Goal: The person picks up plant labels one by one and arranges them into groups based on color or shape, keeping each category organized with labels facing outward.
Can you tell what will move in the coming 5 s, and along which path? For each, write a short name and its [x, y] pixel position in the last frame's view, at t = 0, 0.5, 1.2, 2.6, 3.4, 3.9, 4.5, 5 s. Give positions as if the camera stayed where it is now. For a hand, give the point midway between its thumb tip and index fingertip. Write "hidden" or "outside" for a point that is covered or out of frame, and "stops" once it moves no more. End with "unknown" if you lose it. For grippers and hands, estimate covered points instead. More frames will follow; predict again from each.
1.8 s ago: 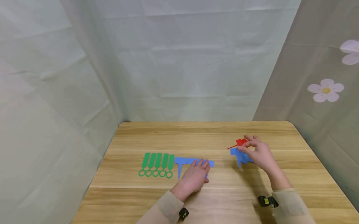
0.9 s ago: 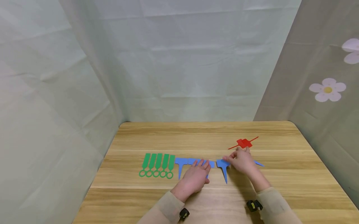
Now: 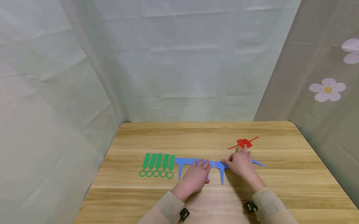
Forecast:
blue T-shaped plant label: [256, 162] [256, 162] [256, 162] [256, 162] [256, 162] [256, 162] [249, 161] [247, 160]
left hand: [204, 173] [204, 174] [204, 173] [212, 173] [218, 175] unknown
right hand: [220, 165] [219, 165] [220, 163] [241, 156] [246, 156] [245, 157] [240, 158] [241, 159]

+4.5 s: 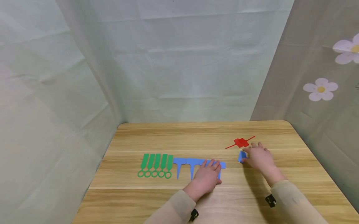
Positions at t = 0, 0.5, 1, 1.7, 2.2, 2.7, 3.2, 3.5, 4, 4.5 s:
blue T-shaped plant label: [243, 157] [242, 157] [241, 156] [241, 154] [241, 158] [235, 158] [234, 164] [235, 166] [233, 168] [232, 168]
right hand: [237, 157] [238, 158] [239, 157] [238, 154] [236, 151] [232, 153] [235, 162] [234, 163] stops

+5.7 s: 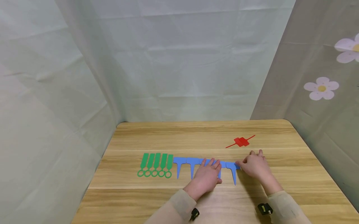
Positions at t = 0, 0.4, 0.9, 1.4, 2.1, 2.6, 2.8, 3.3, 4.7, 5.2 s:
red thin-stemmed plant label: [245, 141] [245, 141] [245, 141] [245, 141] [244, 141] [244, 140] [244, 140] [245, 141] [251, 160] [249, 167]
right hand: [235, 164] [236, 163] [242, 153] [239, 142] [237, 141] [238, 142] [238, 142] [242, 143] [250, 159] [248, 166]

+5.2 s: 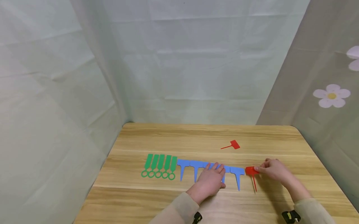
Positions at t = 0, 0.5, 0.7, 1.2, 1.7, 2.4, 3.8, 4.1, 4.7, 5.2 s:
right hand: [252, 171] [250, 172] [249, 172] [250, 173] [251, 173] [252, 169] [238, 149] [237, 147] [229, 142] [231, 146]

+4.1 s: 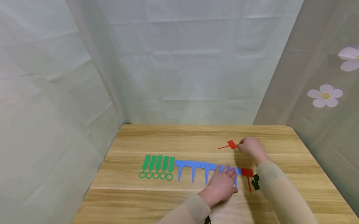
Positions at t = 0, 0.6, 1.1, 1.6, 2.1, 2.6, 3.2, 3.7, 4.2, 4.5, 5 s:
red thin-stemmed plant label: [231, 145] [231, 145] [233, 146] [237, 146] [244, 141] [260, 148] [272, 155] [270, 165] [270, 173] [266, 176] [262, 176]
right hand: [234, 147] [226, 142] [228, 146] [233, 148] [239, 144] [255, 149] [265, 158] [270, 168] [267, 169] [262, 171] [257, 172]

